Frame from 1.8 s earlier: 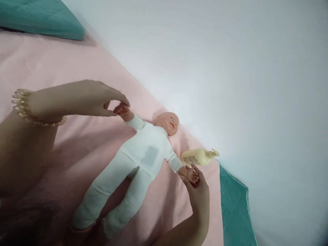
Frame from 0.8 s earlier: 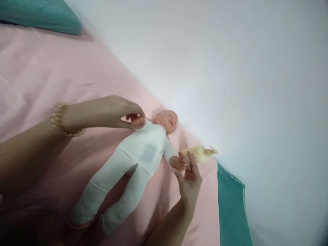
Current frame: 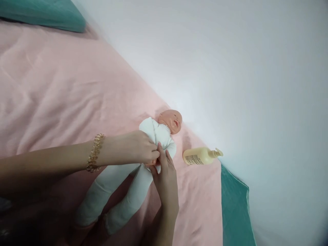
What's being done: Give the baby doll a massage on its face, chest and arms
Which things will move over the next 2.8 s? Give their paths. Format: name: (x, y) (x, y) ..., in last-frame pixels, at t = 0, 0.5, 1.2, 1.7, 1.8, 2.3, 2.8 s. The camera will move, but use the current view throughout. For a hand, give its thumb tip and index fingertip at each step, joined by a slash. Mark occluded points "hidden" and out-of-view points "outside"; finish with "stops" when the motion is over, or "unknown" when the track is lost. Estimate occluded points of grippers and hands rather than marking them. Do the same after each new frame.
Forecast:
left hand: (151, 151)/(147, 157) (119, 105)/(97, 102) (141, 118)/(134, 115) (142, 157)/(144, 158) (141, 157)/(143, 158) (133, 112)/(133, 107) unknown
right hand: (151, 160)/(158, 141) (187, 173)/(187, 167) (190, 173)/(203, 162) (155, 164)/(154, 157) (156, 164)/(152, 157) (190, 174)/(197, 165) (185, 179)/(186, 169)

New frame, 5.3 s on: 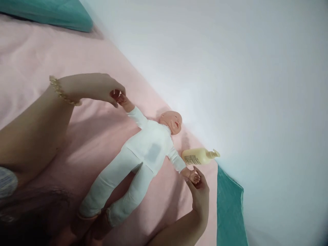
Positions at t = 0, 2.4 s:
left hand: (122, 101)/(117, 99) (154, 133)/(153, 135)
right hand: (183, 162)/(185, 157) (165, 163)/(171, 154)

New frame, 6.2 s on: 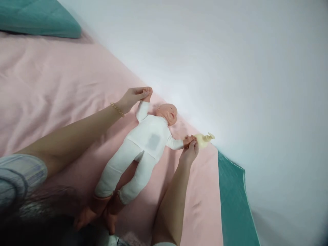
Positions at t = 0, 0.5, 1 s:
left hand: (151, 92)/(151, 93) (156, 98)/(153, 102) (151, 96)/(148, 96)

